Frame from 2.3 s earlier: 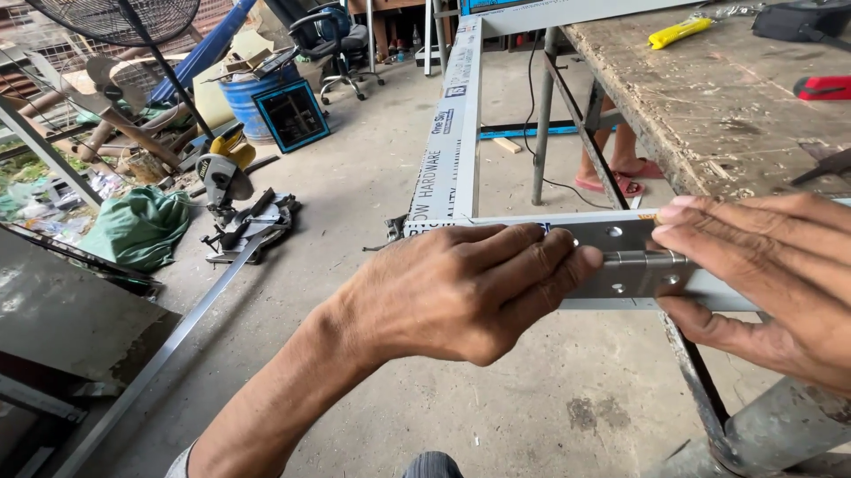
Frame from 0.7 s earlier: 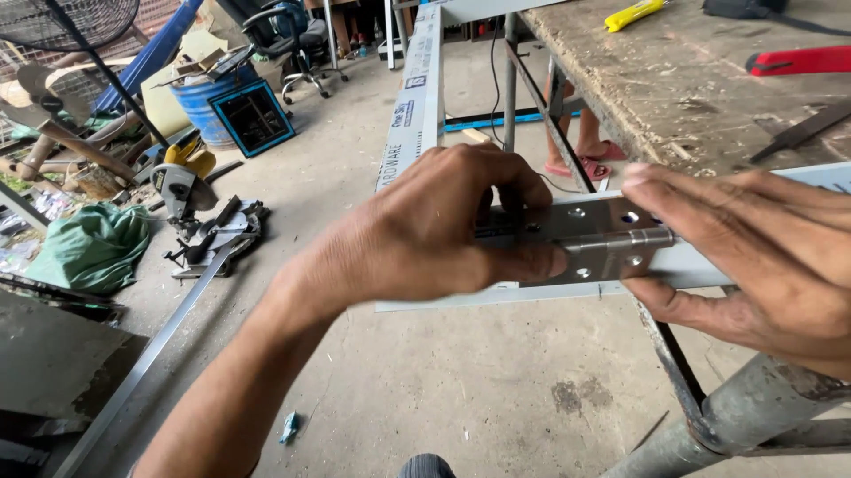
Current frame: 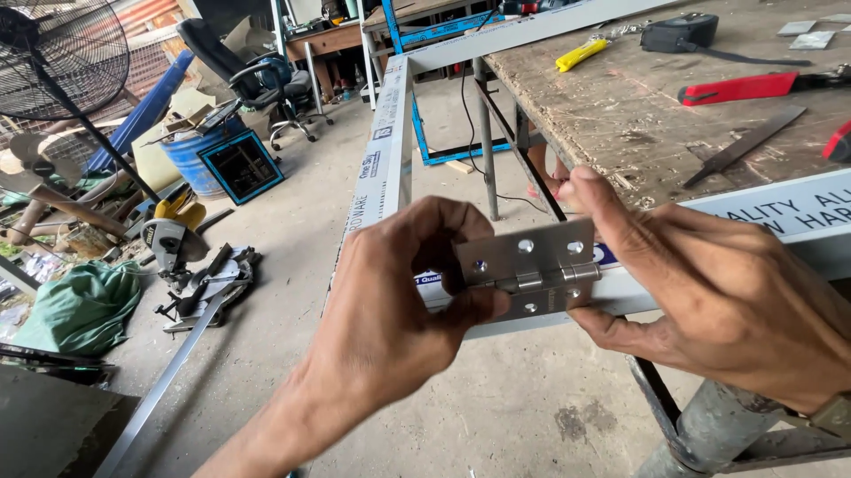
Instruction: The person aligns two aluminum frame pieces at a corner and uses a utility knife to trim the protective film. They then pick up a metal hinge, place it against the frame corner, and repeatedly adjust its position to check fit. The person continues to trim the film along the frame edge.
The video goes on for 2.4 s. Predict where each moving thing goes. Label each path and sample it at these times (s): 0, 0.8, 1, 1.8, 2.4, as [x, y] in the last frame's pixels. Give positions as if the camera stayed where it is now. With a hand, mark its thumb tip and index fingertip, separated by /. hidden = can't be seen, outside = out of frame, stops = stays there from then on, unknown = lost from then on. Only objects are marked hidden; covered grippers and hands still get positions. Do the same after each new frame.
steel butt hinge: [528, 272] [545, 299] [543, 294] [542, 284] [543, 286]
left hand: [499, 304]/[483, 257] [487, 354]/[510, 324] [496, 344]/[505, 310] [494, 327]/[507, 293] [496, 326]/[506, 296]
right hand: [569, 294]/[585, 174] [579, 309]/[561, 209] [582, 307]/[556, 218] [580, 301]/[558, 227] [579, 308]/[561, 234]

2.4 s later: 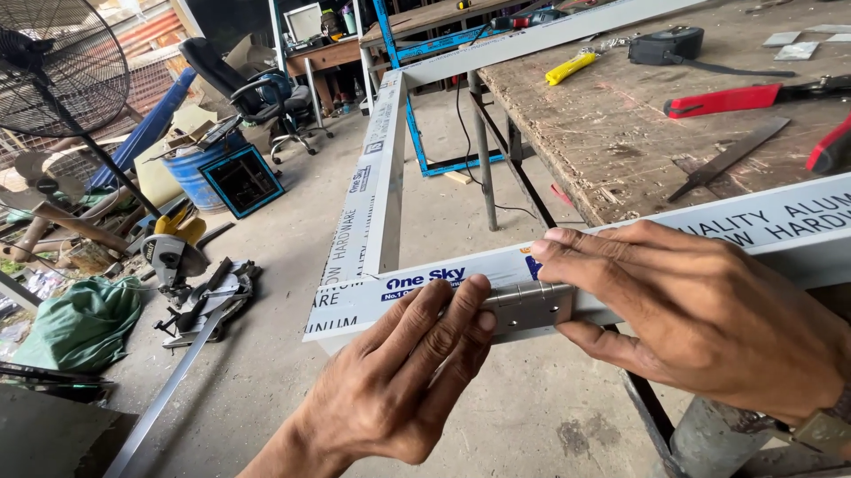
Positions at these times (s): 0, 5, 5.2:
steel butt hinge: [524, 309] [529, 288] [526, 292]
left hand: [477, 350]/[486, 320] [489, 320]/[496, 293] [482, 330]/[489, 294]

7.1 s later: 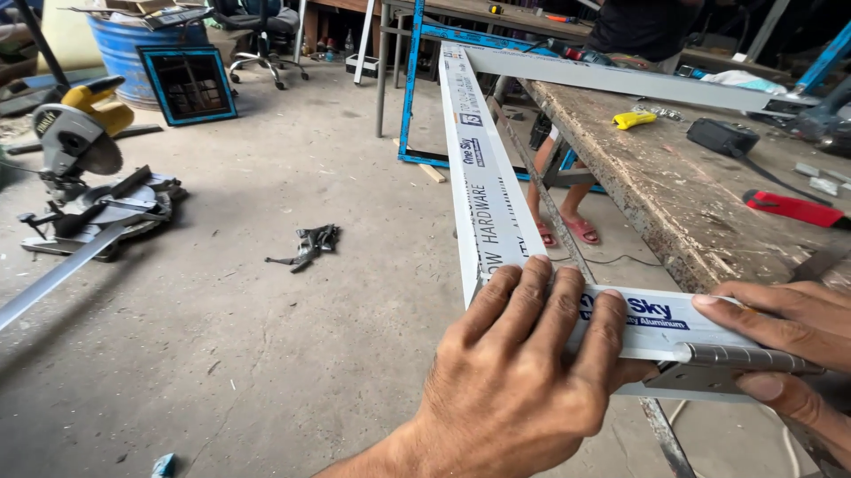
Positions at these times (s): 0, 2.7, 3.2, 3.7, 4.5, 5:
steel butt hinge: [725, 369] hidden [766, 366] [724, 361] [699, 359] [694, 358]
left hand: [647, 353]/[607, 298] [565, 319]/[572, 287] [572, 326]/[575, 298] [579, 314]/[581, 291] [648, 370]/[601, 291] [647, 374]/[602, 295]

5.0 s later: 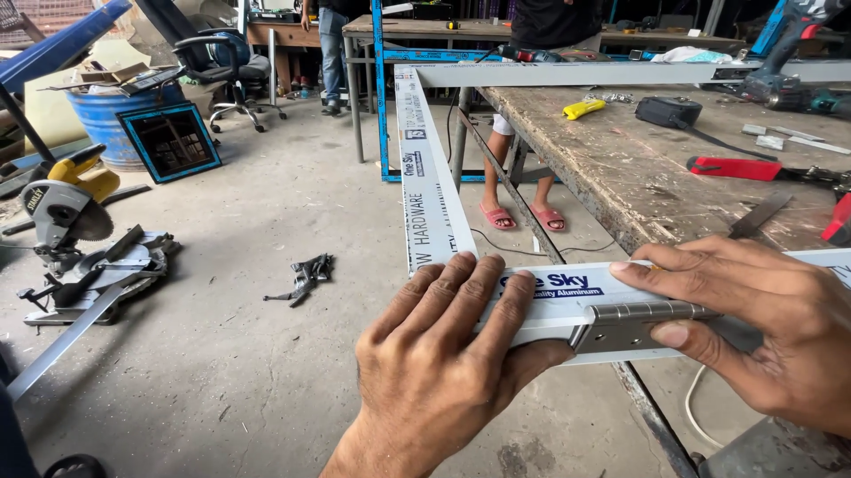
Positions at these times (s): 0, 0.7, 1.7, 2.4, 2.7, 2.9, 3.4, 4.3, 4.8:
steel butt hinge: [636, 327] [677, 323] [644, 334] [740, 225] [743, 219] [761, 210] outside [833, 219] [650, 297]
white aluminum shim plate: hidden hidden hidden [606, 314] [604, 315] [592, 320] [691, 220] [735, 264] hidden
scuffed aluminum shim plate: hidden hidden hidden hidden hidden hidden hidden [668, 324] [674, 353]
left hand: [575, 347]/[526, 281] [504, 335]/[491, 293] [688, 361]/[586, 344] [693, 337]/[599, 334] [719, 337]/[601, 331] [698, 342]/[582, 335] [833, 299]/[737, 191] [662, 334]/[615, 291] [657, 353]/[595, 277]
right hand: [660, 328]/[624, 266] [702, 324]/[655, 257] [667, 330]/[636, 290] [807, 222]/[769, 204] [818, 217]/[777, 206] [834, 212]/[797, 205] outside outside/[811, 267] [673, 274]/[663, 261]

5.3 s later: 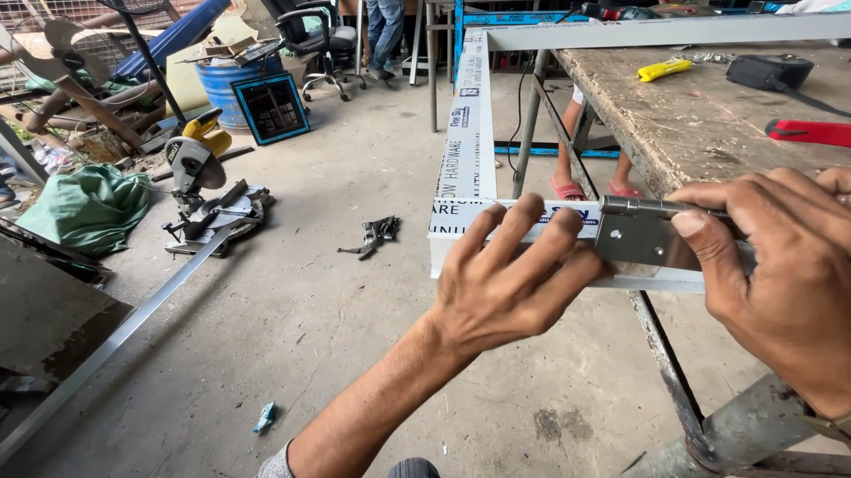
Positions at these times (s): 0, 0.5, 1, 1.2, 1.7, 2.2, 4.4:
steel butt hinge: [652, 232] [657, 239] [631, 253] [632, 260] [649, 259] [648, 261] hidden
scuffed aluminum shim plate: [632, 271] [624, 278] [623, 284] [586, 267] [589, 261] [577, 264] hidden
left hand: [614, 260]/[583, 251] [616, 290]/[588, 263] [651, 365]/[625, 291] [658, 354]/[629, 292] [629, 318]/[624, 280] [600, 320]/[615, 280] [627, 294]/[624, 283]
right hand: [681, 203]/[677, 198] [688, 214]/[692, 209] [657, 233]/[668, 217] [669, 245]/[659, 220] [688, 242]/[672, 214] [684, 250]/[660, 218] unknown

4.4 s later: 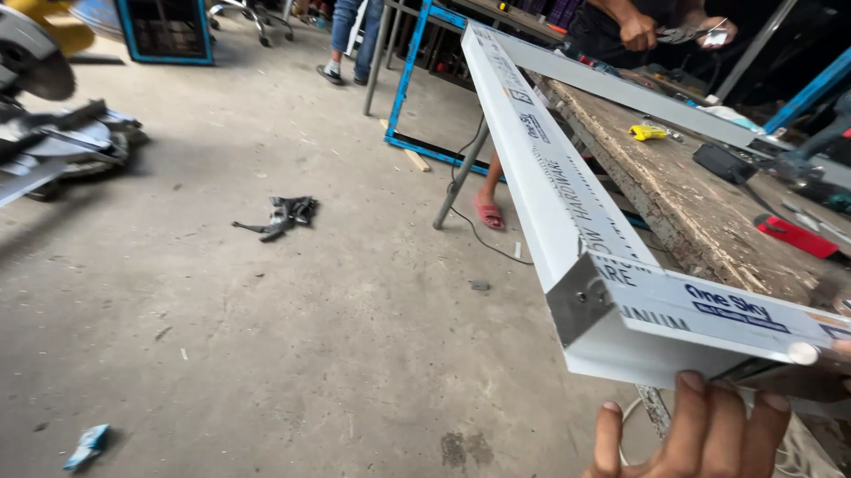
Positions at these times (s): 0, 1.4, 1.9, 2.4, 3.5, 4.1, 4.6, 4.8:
steel butt hinge: hidden hidden hidden hidden outside outside [798, 252] [798, 252]
scuffed aluminum shim plate: hidden hidden hidden [742, 369] outside outside [803, 246] [794, 243]
flat metal file: hidden hidden hidden [840, 295] [840, 295] [840, 295] outside [817, 317]
left hand: [772, 410]/[764, 393] [752, 446]/[788, 397] [719, 443]/[783, 407] [791, 423]/[726, 378] outside outside [839, 237]/[776, 214] [802, 215]/[775, 205]

